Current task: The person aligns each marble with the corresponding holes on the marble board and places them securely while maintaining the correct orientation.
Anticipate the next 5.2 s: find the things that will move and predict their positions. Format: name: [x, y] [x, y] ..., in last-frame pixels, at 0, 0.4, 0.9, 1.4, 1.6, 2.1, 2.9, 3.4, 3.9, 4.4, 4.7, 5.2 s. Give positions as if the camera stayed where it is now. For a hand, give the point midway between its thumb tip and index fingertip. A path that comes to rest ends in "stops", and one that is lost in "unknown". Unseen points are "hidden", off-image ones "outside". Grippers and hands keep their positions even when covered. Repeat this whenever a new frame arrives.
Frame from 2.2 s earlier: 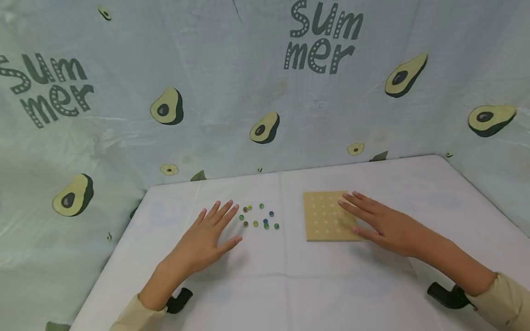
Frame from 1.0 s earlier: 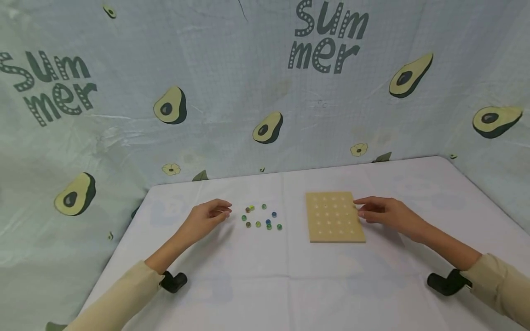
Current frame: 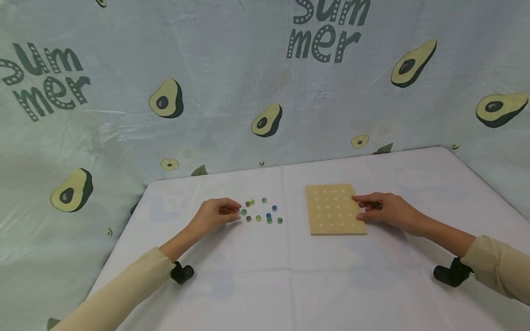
green glass marble: [244, 212] [244, 212] [244, 212] [244, 212] [244, 212] [244, 211] [241, 202] [251, 198] [251, 198] [256, 193] [260, 191] [270, 188]
left hand: [237, 213] [238, 213] [239, 213] [240, 212] [240, 212] [242, 212] [237, 203] [248, 200] [248, 200] [253, 195] [258, 193] [268, 191]

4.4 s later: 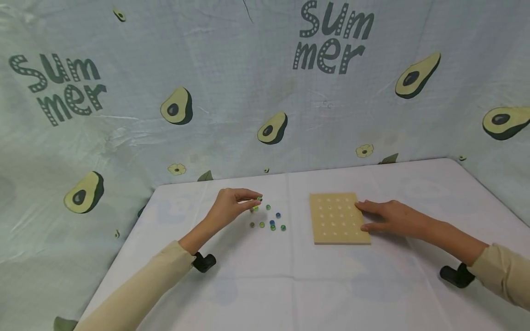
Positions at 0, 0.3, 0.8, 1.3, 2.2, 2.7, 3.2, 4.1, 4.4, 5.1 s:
green glass marble: [260, 199] [265, 197] [274, 194] [292, 191] [305, 189] [311, 189] [319, 189] [320, 198] stops
left hand: [258, 200] [262, 198] [272, 196] [289, 193] [302, 191] [309, 190] [317, 192] [317, 198] [317, 196] [271, 185]

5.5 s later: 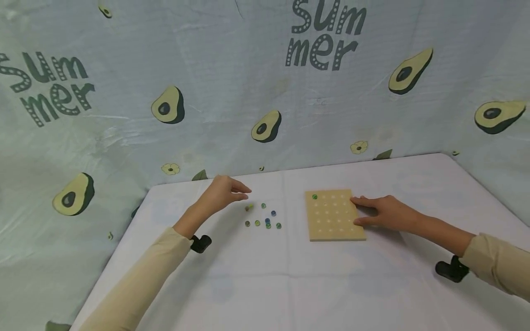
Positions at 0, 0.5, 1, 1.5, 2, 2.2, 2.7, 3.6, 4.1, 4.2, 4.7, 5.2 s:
reddish-brown glass marble: [247, 209] [247, 209] [247, 209] [247, 210] [247, 209] [248, 205] [254, 199] [267, 201] [274, 199] [275, 199] [288, 193] [295, 189]
left hand: [246, 195] [239, 201] [244, 207] [245, 210] [246, 209] [246, 207] [252, 202] [264, 203] [271, 201] [273, 201] [286, 197] [293, 191]

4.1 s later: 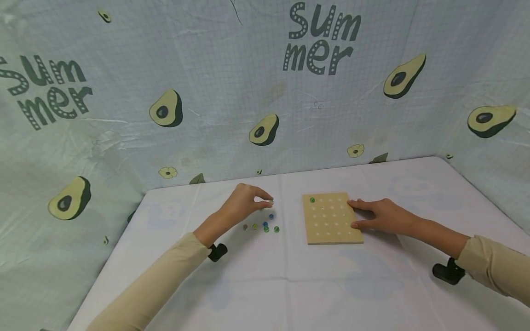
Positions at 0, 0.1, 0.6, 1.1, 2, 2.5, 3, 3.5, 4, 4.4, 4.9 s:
reddish-brown glass marble: [272, 201] [272, 201] [286, 196] [293, 192] [312, 185] [319, 191] [321, 196] stops
left hand: [269, 204] [271, 204] [284, 199] [291, 194] [310, 187] [316, 191] [318, 196] [319, 199] [300, 185] [263, 185] [240, 204]

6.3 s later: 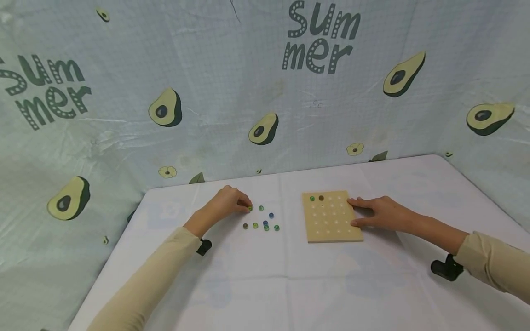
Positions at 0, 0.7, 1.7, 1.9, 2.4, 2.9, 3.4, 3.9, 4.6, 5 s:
yellow glass marble: [249, 209] [250, 208] [250, 208] [252, 207] [264, 199] [280, 197] [292, 195] [293, 196] [300, 195] [309, 193]
left hand: [247, 210] [248, 210] [247, 210] [250, 207] [262, 201] [277, 199] [288, 197] [290, 199] [297, 197] [305, 195]

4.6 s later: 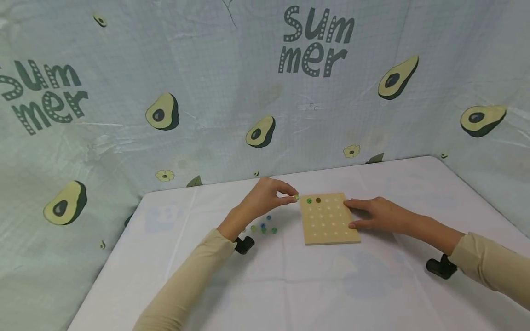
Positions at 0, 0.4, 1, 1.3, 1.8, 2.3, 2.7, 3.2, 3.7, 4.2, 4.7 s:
yellow glass marble: [296, 197] [306, 195] [315, 190] [320, 187] [325, 184] [330, 181] [329, 183] [329, 191] [327, 196] stops
left hand: [294, 199] [302, 197] [312, 192] [317, 189] [323, 186] [326, 182] [326, 184] [325, 192] [324, 195] stops

